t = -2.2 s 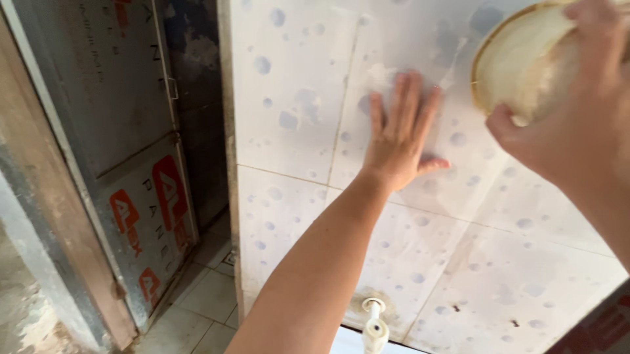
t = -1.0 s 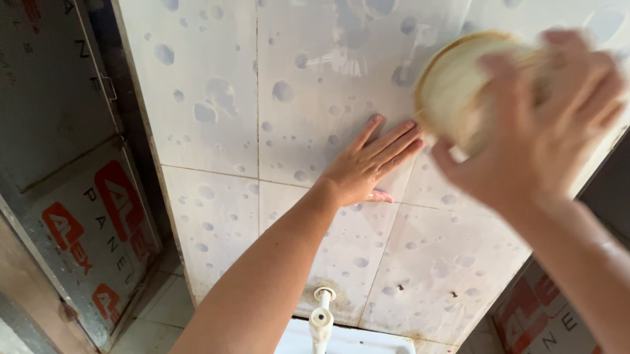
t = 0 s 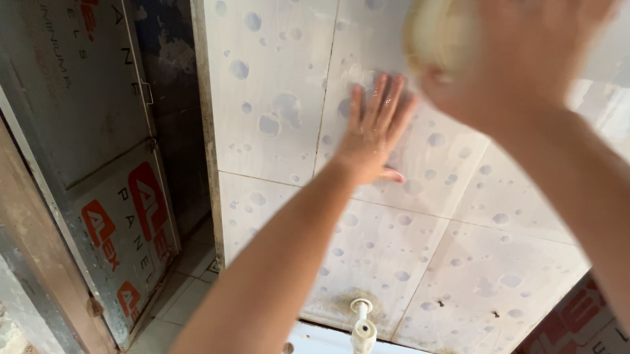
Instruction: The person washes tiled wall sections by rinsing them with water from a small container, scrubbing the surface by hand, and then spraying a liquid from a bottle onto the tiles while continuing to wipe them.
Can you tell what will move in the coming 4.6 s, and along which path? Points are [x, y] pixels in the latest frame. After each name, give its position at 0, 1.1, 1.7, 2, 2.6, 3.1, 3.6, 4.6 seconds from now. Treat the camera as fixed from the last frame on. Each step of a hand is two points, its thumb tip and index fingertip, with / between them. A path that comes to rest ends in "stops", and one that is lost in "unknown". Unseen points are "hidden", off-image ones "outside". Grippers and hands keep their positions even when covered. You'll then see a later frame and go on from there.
cream plastic container: [448, 34] [348, 26] [378, 37] [367, 50] [413, 55] [522, 65] [553, 70] outside
left hand: [399, 182]/[406, 90] [322, 189]/[327, 109] [349, 184]/[327, 102] [368, 185]/[360, 105] [386, 186]/[388, 107] [424, 207]/[467, 147] [430, 183]/[483, 151] [414, 186]/[448, 125]
right hand: [445, 78]/outside [344, 74]/[346, 5] [368, 95]/[352, 15] [364, 92]/[344, 27] [418, 101]/[391, 36] [525, 120]/[508, 57] [556, 127]/[530, 62] [617, 115]/outside

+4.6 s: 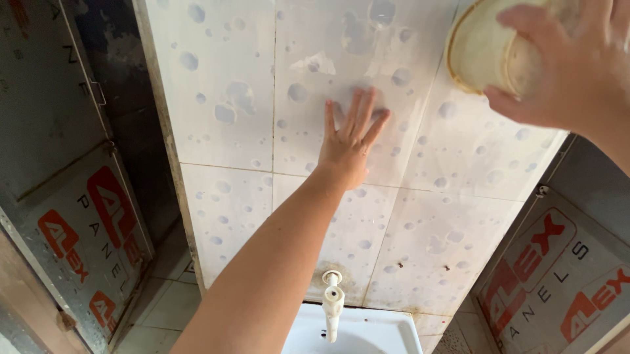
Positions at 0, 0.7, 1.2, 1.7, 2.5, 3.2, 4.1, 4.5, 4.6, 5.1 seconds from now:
cream plastic container: [500, 49] [394, 136] [338, 96] [325, 112] [299, 259] outside [328, 315] [328, 315] [328, 315] hidden
left hand: [358, 162]/[379, 107] [334, 183]/[344, 120] [323, 192]/[307, 142] [304, 197]/[290, 163] [316, 237]/[281, 216] [300, 343]/[294, 309] [323, 259]/[338, 258] [344, 235]/[343, 224] [357, 203]/[355, 182] [428, 54]/[426, 2]
right hand: [497, 89]/[513, 35] [397, 182]/[365, 140] [359, 134]/[318, 71] [357, 145]/[320, 100] [311, 253]/[342, 228] [307, 337]/[307, 317] [334, 278]/[331, 271] [354, 247]/[350, 238] [388, 198]/[395, 178] [447, 59]/[487, 16]

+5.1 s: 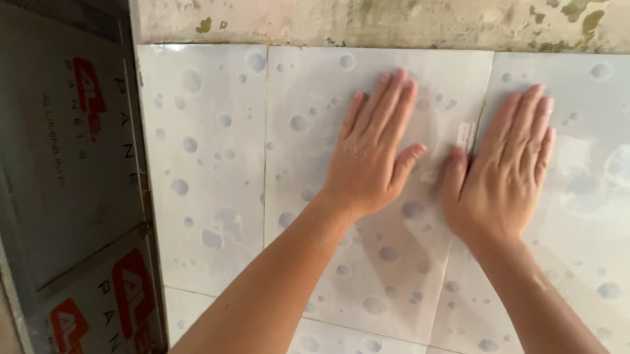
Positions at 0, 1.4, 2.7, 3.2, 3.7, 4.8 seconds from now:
left hand: [419, 155]/[409, 94] [457, 150]/[456, 92] [460, 165]/[481, 110] [458, 156]/[476, 107] [439, 150]/[452, 110] [468, 177]/[484, 134]
right hand: [452, 158]/[506, 108] [477, 255]/[522, 208] [563, 96]/outside [547, 185]/outside [528, 164]/[604, 152] [475, 234]/[535, 222]

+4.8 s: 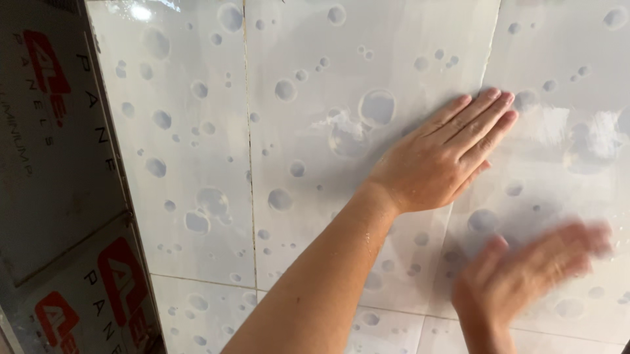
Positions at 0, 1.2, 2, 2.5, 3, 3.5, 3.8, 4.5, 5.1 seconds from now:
left hand: [489, 157]/[511, 103] [296, 125]/[248, 62] [228, 144]/[146, 107] [335, 164]/[280, 106] [451, 275]/[399, 190] outside outside outside [602, 155]/[591, 132]
right hand: [495, 225]/[570, 210] [568, 123]/outside [555, 166]/outside [439, 191]/[517, 135] [513, 289]/[613, 216] outside outside outside [606, 167]/[619, 142]

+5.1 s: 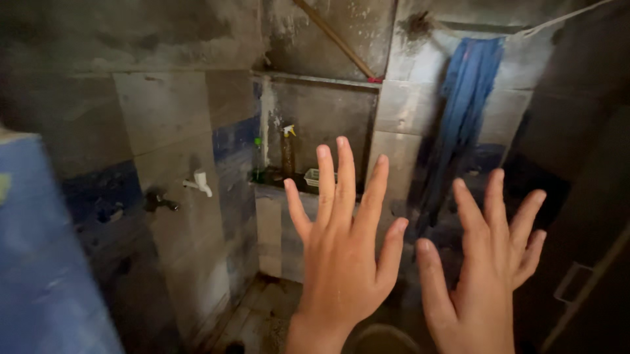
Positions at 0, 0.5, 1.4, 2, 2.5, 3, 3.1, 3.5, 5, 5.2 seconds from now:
clear spray bottle with white and yellow trigger: [287, 155] [287, 155] [287, 155] [287, 155] [287, 155] [293, 156] [292, 156] [282, 142] [293, 130] [290, 130]
left hand: [402, 220]/[378, 157] [332, 143]/[323, 117] [284, 139]/[283, 123] [301, 141]/[295, 130] [292, 155]/[291, 139] [293, 158]/[293, 156] [291, 155]/[290, 153] [284, 136]/[282, 136] [305, 125]/[303, 119] [302, 124]/[300, 119]
right hand: [419, 244]/[458, 185] [351, 155]/[365, 126] [303, 136]/[304, 124] [305, 145]/[307, 134] [298, 153]/[297, 143] [295, 154]/[294, 149] [296, 155]/[297, 150] [277, 148]/[284, 139] [292, 130]/[293, 125] [287, 128]/[290, 123]

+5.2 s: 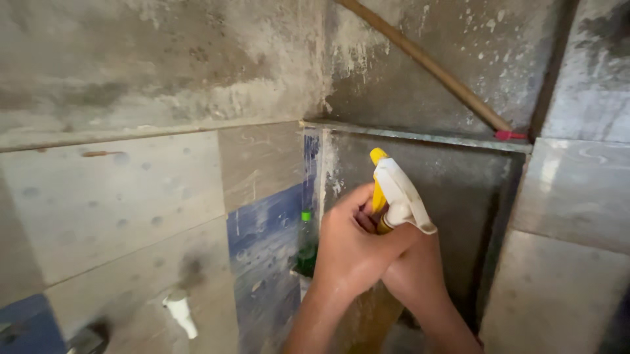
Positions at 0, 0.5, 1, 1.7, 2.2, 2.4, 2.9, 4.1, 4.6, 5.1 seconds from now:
left hand: [410, 228]/[401, 209] outside/[492, 293] unknown
right hand: [361, 227]/[370, 213] [396, 344]/[411, 311] unknown

